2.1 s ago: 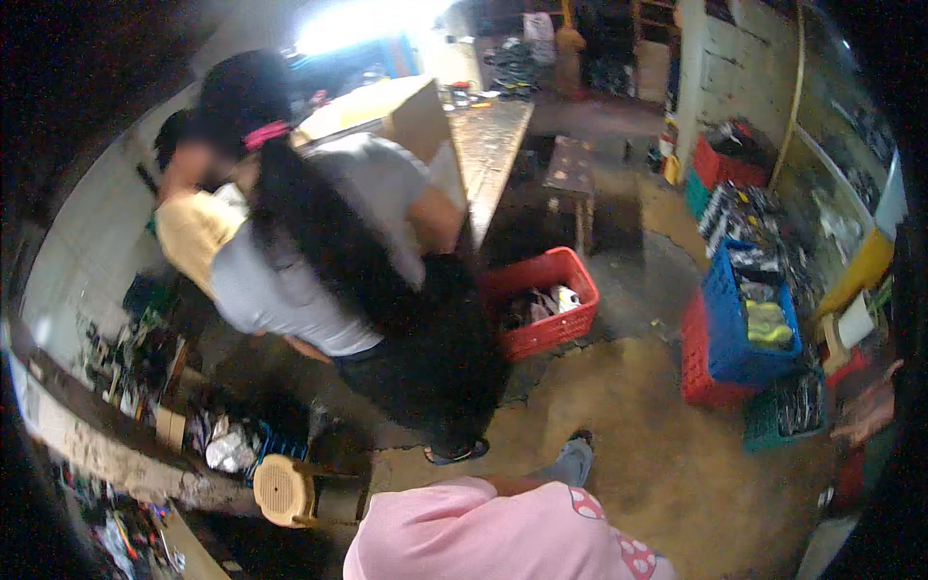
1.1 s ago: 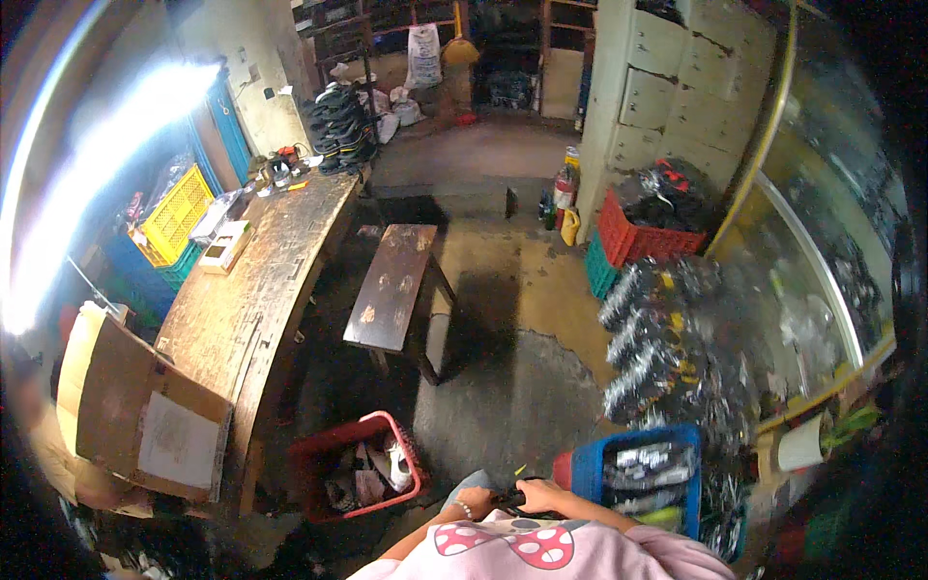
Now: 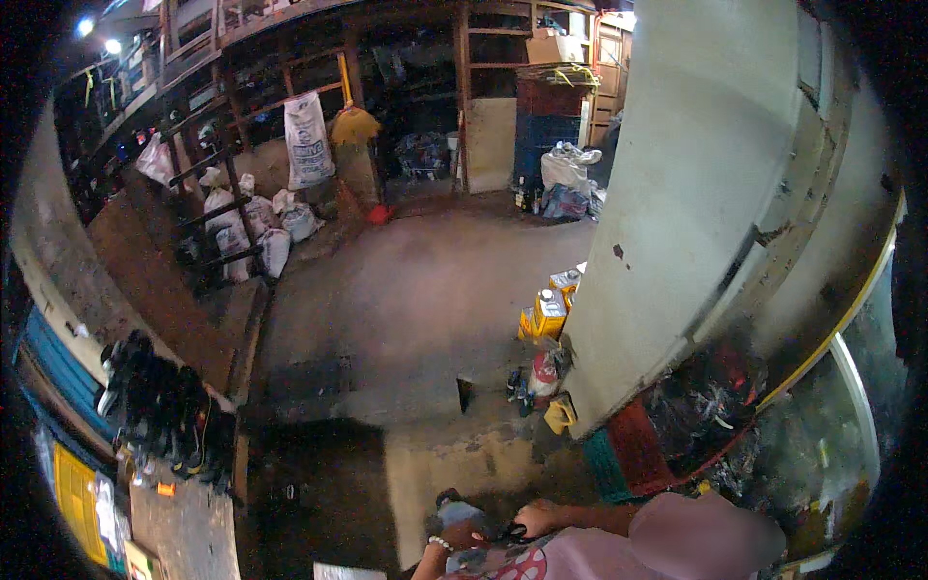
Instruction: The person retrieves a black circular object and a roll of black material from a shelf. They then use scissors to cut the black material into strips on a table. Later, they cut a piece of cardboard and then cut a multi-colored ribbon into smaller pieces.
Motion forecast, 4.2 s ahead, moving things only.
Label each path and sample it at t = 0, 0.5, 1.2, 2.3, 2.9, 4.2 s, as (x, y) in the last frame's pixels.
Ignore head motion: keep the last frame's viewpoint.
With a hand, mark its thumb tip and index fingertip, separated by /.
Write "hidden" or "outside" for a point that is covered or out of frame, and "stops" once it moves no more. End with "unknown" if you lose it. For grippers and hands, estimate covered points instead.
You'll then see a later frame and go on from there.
black-handled scissors: (505, 538) (468, 422) (494, 322) (452, 248) (502, 214) (518, 111)
left hand: (487, 542)/(481, 537) (447, 420)/(448, 418) (477, 307)/(478, 313) (439, 239)/(439, 244) (491, 199)/(493, 204) (513, 81)/(515, 79)
right hand: (521, 542)/(520, 527) (485, 430)/(487, 415) (500, 336)/(511, 335) (462, 254)/(460, 253) (508, 226)/(510, 227) (512, 112)/(522, 111)

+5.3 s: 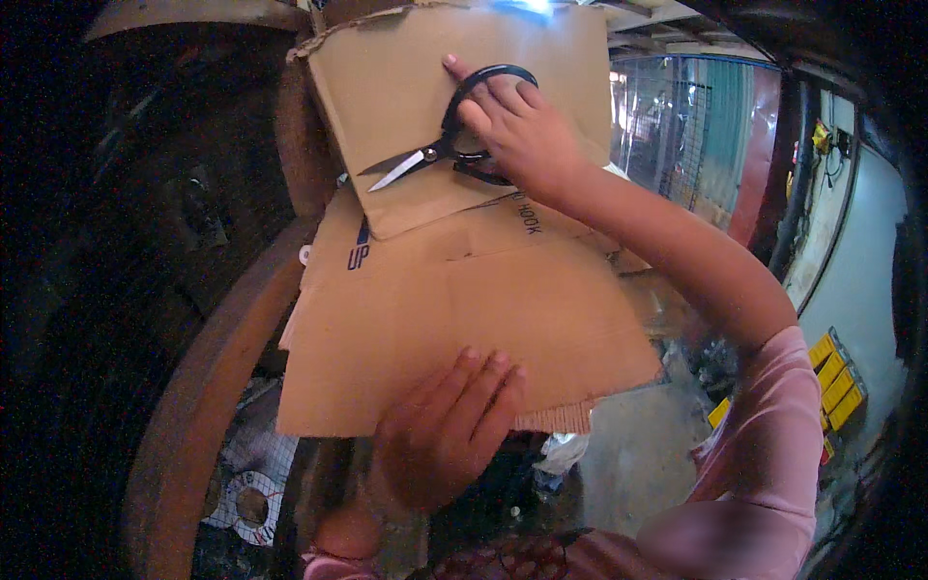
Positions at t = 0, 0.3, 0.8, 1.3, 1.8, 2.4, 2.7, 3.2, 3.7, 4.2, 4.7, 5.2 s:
black-handled scissors: (447, 146) (576, 141) (655, 200) (674, 218) (627, 198) (625, 203) (624, 208) (610, 206) (599, 203) (587, 211) (538, 221) (543, 228)
large folded cardboard sheet: (464, 326) (468, 329) (443, 160) (432, 162) (429, 159) (431, 165) (425, 165) (426, 153) (427, 149) (426, 152) (418, 167) (409, 165)
left hand: (492, 407)/(511, 370) (483, 410)/(503, 375) (424, 90)/(396, 81) (390, 115)/(350, 118) (404, 99)/(373, 68) (405, 93)/(374, 71) (397, 90)/(372, 66) (400, 80)/(375, 67) (405, 71)/(372, 58) (404, 67)/(372, 59) (392, 65)/(370, 66) (396, 70)/(368, 68)
right hand: (485, 132)/(472, 104) (605, 164)/(607, 98) (664, 233)/(672, 179) (677, 242)/(688, 189) (641, 219)/(628, 162) (643, 222)/(632, 181) (633, 251)/(634, 175) (629, 250)/(631, 194) (615, 253)/(620, 178) (607, 248)/(618, 201) (564, 262)/(585, 200) (564, 265)/(580, 206)

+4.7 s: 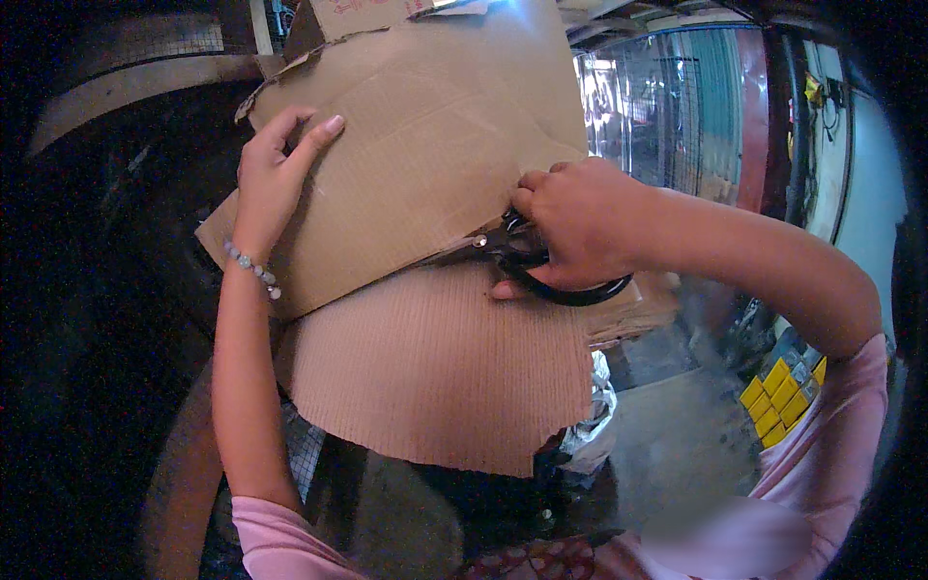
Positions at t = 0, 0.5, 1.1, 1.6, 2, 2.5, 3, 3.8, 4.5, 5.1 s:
black-handled scissors: (500, 242) (507, 248) (466, 259) (436, 267) (445, 264) (521, 44) (618, 79) hidden hidden hidden
small square cardboard piece: hidden hidden hidden hidden hidden (427, 141) (492, 166) (846, 389) hidden hidden
large folded cardboard sheet: (392, 203) (381, 204) (361, 220) (357, 221) (355, 211) (313, 200) (321, 200) (430, 139) hidden hidden
left hand: (338, 122)/(324, 122) (344, 125)/(325, 122) (348, 129)/(333, 124) (347, 129)/(330, 136) (342, 114)/(340, 123) (283, 75)/(287, 116) (323, 50)/(316, 71) (340, 429)/(327, 399) unknown
right hand: (529, 279)/(548, 212) (530, 282)/(543, 219) (488, 301)/(518, 238) (457, 301)/(483, 238) (484, 288)/(495, 248) (470, 101)/(482, 72) (549, 112)/(556, 105) (871, 401)/(873, 380) unknown

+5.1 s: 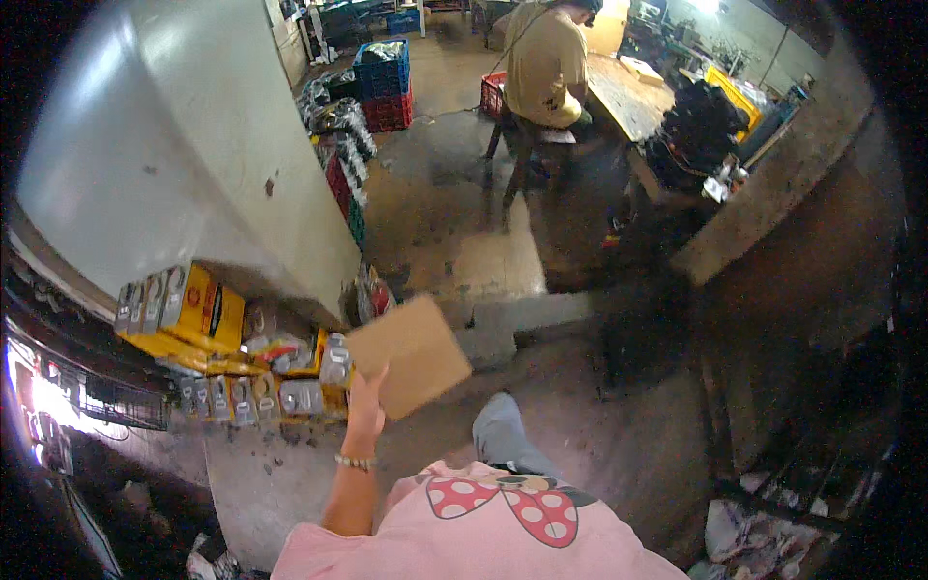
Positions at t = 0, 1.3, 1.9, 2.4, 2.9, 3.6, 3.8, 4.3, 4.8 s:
black-handled scissors: hidden (386, 116) (407, 60) (441, 32) (468, 25) (521, 5) outside outside outside
small square cardboard piece: (410, 355) (355, 94) (408, 27) (443, 11) (445, 6) outside outside outside outside
left hand: (387, 368)/(375, 351) (357, 107)/(346, 114) (398, 37)/(399, 35) (434, 15)/(434, 16) (445, 11)/(442, 12) outside outside outside outside
right hand: (569, 510)/(580, 511) (399, 120)/(398, 122) (414, 63)/(414, 63) (444, 33)/(444, 34) (472, 25)/(471, 27) (519, 5)/(520, 6) outside outside (567, 12)/(571, 13)

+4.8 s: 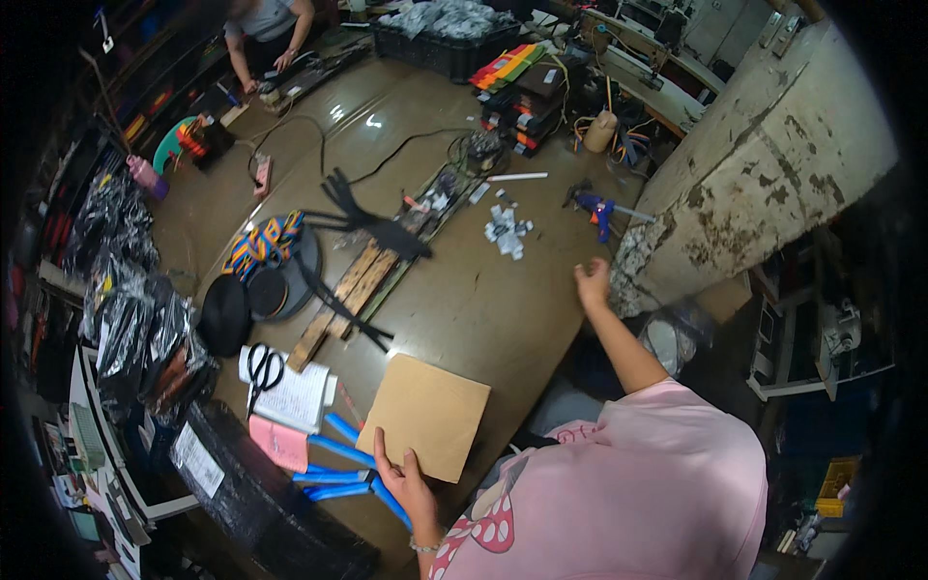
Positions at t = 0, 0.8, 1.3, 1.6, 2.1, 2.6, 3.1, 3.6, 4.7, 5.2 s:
small square cardboard piece: (423, 416) (563, 246) stops
blue glue gun: (597, 209) (598, 236) (590, 244) stops
left hand: (413, 454)/(384, 434) (554, 260)/(542, 243) (556, 289)/(544, 263) (569, 297)/(560, 276) (533, 455)/(533, 460) (515, 471)/(520, 478) (553, 491)/(561, 492) (407, 500)/(387, 508) (405, 498)/(394, 511) (385, 494)/(373, 505)
right hand: (578, 266)/(592, 261) (594, 256)/(599, 243) (587, 269)/(590, 255) (594, 283)/(605, 257) (591, 367)/(580, 376) (431, 274)/(444, 275) (395, 250)/(413, 239) (437, 261)/(454, 243) (258, 183)/(264, 181) (467, 357)/(462, 351)

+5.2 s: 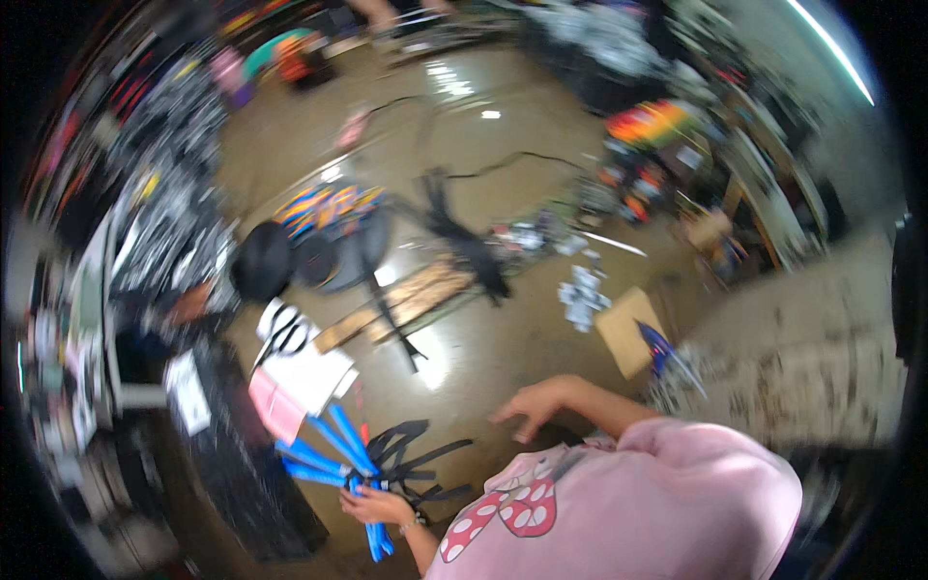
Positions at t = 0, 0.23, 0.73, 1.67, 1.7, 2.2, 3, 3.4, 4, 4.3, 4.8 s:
black-handled scissors: (281, 336) (281, 336) (281, 336) (281, 336) (281, 336) (281, 336) (281, 336) (281, 336) (281, 336) (279, 317) (231, 340)
bunch of rainbow and grey straps: (725, 254) (725, 254) (709, 253) (843, 241) (843, 265) (473, 405) stops
left hand: (358, 488)/(341, 491) (342, 488)/(322, 494) (397, 508)/(376, 516) (495, 509)/(485, 503) (500, 508)/(488, 502) (471, 516)/(468, 520) (515, 547)/(516, 548) (495, 534)/(500, 526) (303, 364)/(298, 348) (281, 325)/(273, 303) (242, 346)/(224, 338)
right hand: (494, 416)/(491, 403) (701, 210)/(689, 200) (725, 234)/(725, 242) (862, 264)/(855, 247) (865, 293)/(858, 271) (537, 406)/(544, 391) (544, 477)/(544, 473) (537, 468)/(537, 463) (523, 430)/(521, 423) (514, 423)/(512, 416) (507, 422)/(505, 415)

